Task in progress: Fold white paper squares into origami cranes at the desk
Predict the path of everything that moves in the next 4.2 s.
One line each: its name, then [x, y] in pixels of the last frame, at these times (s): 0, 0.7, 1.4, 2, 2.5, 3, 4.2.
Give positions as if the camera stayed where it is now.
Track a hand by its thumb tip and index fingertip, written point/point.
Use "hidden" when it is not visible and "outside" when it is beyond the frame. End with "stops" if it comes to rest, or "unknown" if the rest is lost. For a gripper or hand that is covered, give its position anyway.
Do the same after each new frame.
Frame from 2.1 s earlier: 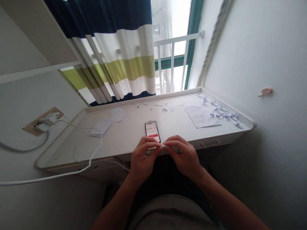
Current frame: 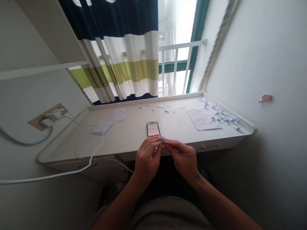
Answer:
left hand: [162, 146]/[166, 143] [163, 144]/[159, 139] [166, 146]/[164, 149] [164, 146]/[164, 148] [166, 147]/[163, 146] [163, 145]/[164, 146] [161, 140]/[163, 139]
right hand: [166, 143]/[162, 141] [164, 144]/[163, 144] [165, 145]/[163, 144] [166, 145]/[163, 142] [164, 149]/[160, 149] [162, 148]/[166, 148] [162, 142]/[161, 142]

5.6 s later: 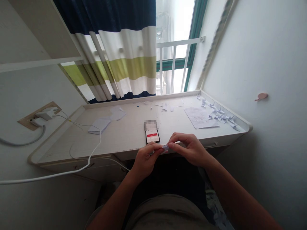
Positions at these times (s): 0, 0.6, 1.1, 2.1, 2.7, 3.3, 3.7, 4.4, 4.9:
white origami crane: [165, 148] [167, 150] [161, 146] [162, 146] [163, 147] [164, 149] [163, 149] [167, 155] [169, 158]
left hand: [163, 149]/[167, 149] [166, 154]/[168, 146] [161, 145]/[160, 142] [162, 144]/[163, 143] [163, 143]/[161, 141] [166, 144]/[164, 143] [164, 139]/[162, 143] [164, 147]/[164, 145] [164, 150]/[166, 150]
right hand: [167, 144]/[168, 148] [165, 141]/[169, 146] [161, 143]/[162, 149] [162, 146]/[165, 150] [164, 148]/[165, 149] [160, 151]/[162, 150] [161, 151]/[162, 153] [164, 154]/[165, 156] [167, 157]/[168, 159]

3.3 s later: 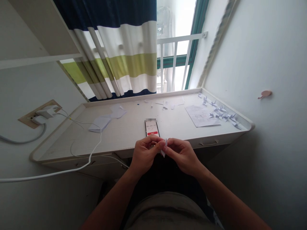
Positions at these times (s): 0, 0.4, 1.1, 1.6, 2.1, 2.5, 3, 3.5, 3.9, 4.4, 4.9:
white origami crane: [164, 148] [164, 148] [167, 153] [169, 156] [172, 162] [173, 167] [173, 175] [167, 147] [170, 144] [169, 142] [168, 141]
left hand: [166, 142]/[164, 141] [164, 138]/[162, 141] [164, 146]/[164, 144] [165, 149]/[166, 149] [166, 156]/[168, 155] [168, 159]/[169, 158] [167, 167]/[167, 168] [163, 149]/[166, 148] [165, 149]/[171, 145] [164, 147]/[169, 144] [166, 144]/[166, 147]
right hand: [160, 150]/[162, 149] [161, 149]/[162, 151] [164, 152]/[165, 155] [167, 156]/[168, 158] [170, 163]/[171, 162] [173, 166]/[173, 165] [173, 177]/[173, 174] [166, 151]/[166, 153] [165, 148]/[166, 151] [167, 143]/[167, 145] [167, 142]/[167, 145]

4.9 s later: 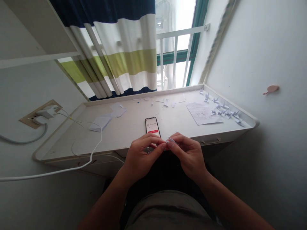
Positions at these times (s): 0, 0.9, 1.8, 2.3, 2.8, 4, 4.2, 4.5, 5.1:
left hand: [166, 144]/[166, 146] [165, 140]/[164, 146] [167, 145]/[167, 147] [167, 144]/[168, 147] [166, 145]/[167, 147] [161, 137]/[162, 140] [162, 136]/[162, 139] [162, 137]/[162, 137] [157, 128]/[162, 134]
right hand: [167, 141]/[167, 145] [165, 144]/[167, 147] [167, 142]/[168, 146] [167, 141]/[167, 145] [167, 142]/[167, 145] [165, 142]/[166, 141] [165, 141]/[165, 140] stops

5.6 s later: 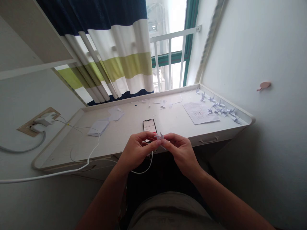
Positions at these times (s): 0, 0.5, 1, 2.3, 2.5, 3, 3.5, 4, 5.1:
white origami crane: [160, 139] [162, 140] [161, 136] [161, 135] [160, 134] [161, 133] [176, 128] [197, 111] [213, 105]
left hand: [163, 141]/[161, 139] [164, 143]/[162, 141] [163, 139]/[159, 136] [162, 136]/[160, 135] [159, 131]/[158, 132] [161, 129]/[161, 132] [176, 126]/[174, 127] [198, 109]/[194, 112] [209, 104]/[208, 104]
right hand: [160, 139]/[160, 139] [161, 133]/[163, 137] [160, 123]/[160, 129] [161, 122]/[160, 128] [160, 126]/[158, 125] [161, 137]/[163, 125] [176, 123]/[175, 124] [200, 106]/[198, 108] [219, 103]/[216, 105]

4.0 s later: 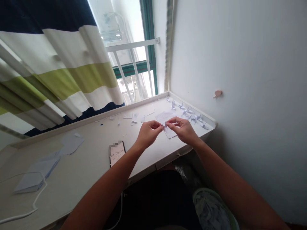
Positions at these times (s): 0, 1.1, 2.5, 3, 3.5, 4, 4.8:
white origami crane: [166, 128] [182, 113] hidden hidden hidden hidden hidden
white paper square: [71, 144] [71, 144] [71, 147] [78, 136] [119, 119] [120, 123] [122, 125]
left hand: [165, 126]/[163, 128] [178, 112]/[178, 112] [52, 164]/[57, 161] [66, 153]/[68, 149] [110, 120]/[111, 122] [111, 125]/[113, 128] [113, 126]/[115, 127]
right hand: [167, 123]/[167, 124] [186, 112]/[184, 113] [69, 153]/[74, 152] [74, 133]/[74, 134] [120, 111]/[123, 110] [119, 121]/[123, 122] [124, 115]/[124, 114]

